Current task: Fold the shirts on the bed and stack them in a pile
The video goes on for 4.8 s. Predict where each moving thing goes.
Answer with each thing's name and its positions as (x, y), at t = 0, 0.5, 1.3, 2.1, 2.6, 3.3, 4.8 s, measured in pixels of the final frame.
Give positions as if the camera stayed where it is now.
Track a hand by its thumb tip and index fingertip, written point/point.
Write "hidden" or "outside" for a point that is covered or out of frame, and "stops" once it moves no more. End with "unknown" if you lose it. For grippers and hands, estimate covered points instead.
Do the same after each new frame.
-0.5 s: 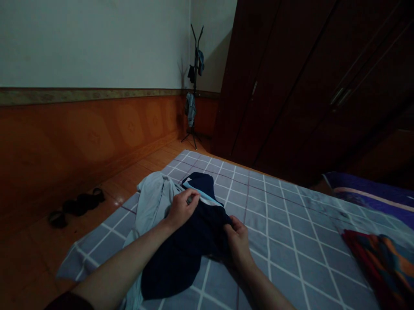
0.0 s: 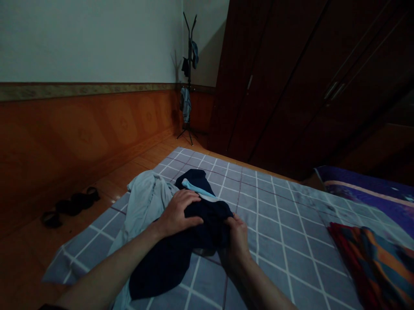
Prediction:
navy polo shirt with blue and white shoulder stripes: (184, 234) (283, 272) (282, 282) (284, 254) outside (267, 255) (264, 259)
left hand: (204, 224)/(204, 201) (215, 309)/outside (254, 262)/(246, 256) (230, 175)/(226, 178) (295, 32)/(270, 48) (183, 277)/(193, 277) (194, 223)/(189, 223)
right hand: (224, 220)/(225, 217) (358, 281)/(347, 268) (284, 215)/(281, 201) (368, 208)/(362, 208) unknown

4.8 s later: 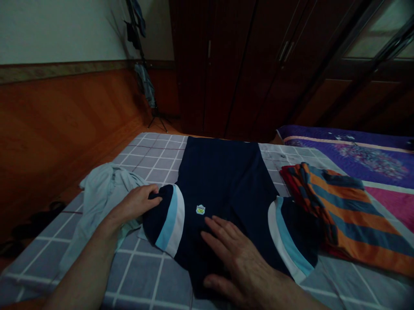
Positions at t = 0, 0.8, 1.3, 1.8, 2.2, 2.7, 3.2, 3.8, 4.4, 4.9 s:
left hand: (161, 198)/(156, 200) (159, 203)/(166, 188) (155, 205)/(156, 198) (160, 195)/(155, 192) (172, 199)/(167, 197) (183, 204)/(180, 201) (191, 230)/(197, 224) (185, 206)/(192, 199) (189, 230)/(196, 200) (199, 232)/(211, 207)
right hand: (210, 289)/(202, 237) (172, 306)/(164, 260) outside/(165, 262) outside/(166, 262) (175, 264)/(174, 229) (170, 259)/(173, 221) (204, 224)/(197, 216) (195, 239)/(189, 226) (302, 225)/(300, 213) (314, 244)/(319, 249)

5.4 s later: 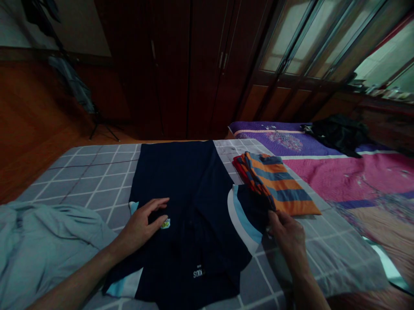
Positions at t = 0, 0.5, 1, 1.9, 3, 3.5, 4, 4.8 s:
navy polo shirt with blue and white shoulder stripes: (186, 217) (183, 217) (181, 218) (181, 216) (187, 217) (190, 227) (190, 236) (186, 194)
left hand: (165, 214)/(170, 200) (161, 214)/(166, 202) (161, 215)/(167, 204) (162, 215)/(169, 204) (114, 283)/(144, 269) (117, 298)/(133, 304) outside (152, 168)/(152, 168)
right hand: (268, 210)/(267, 221) (241, 209)/(238, 203) (233, 233)/(228, 223) (221, 222)/(224, 200) (255, 243)/(235, 236) (261, 248)/(252, 259) unknown

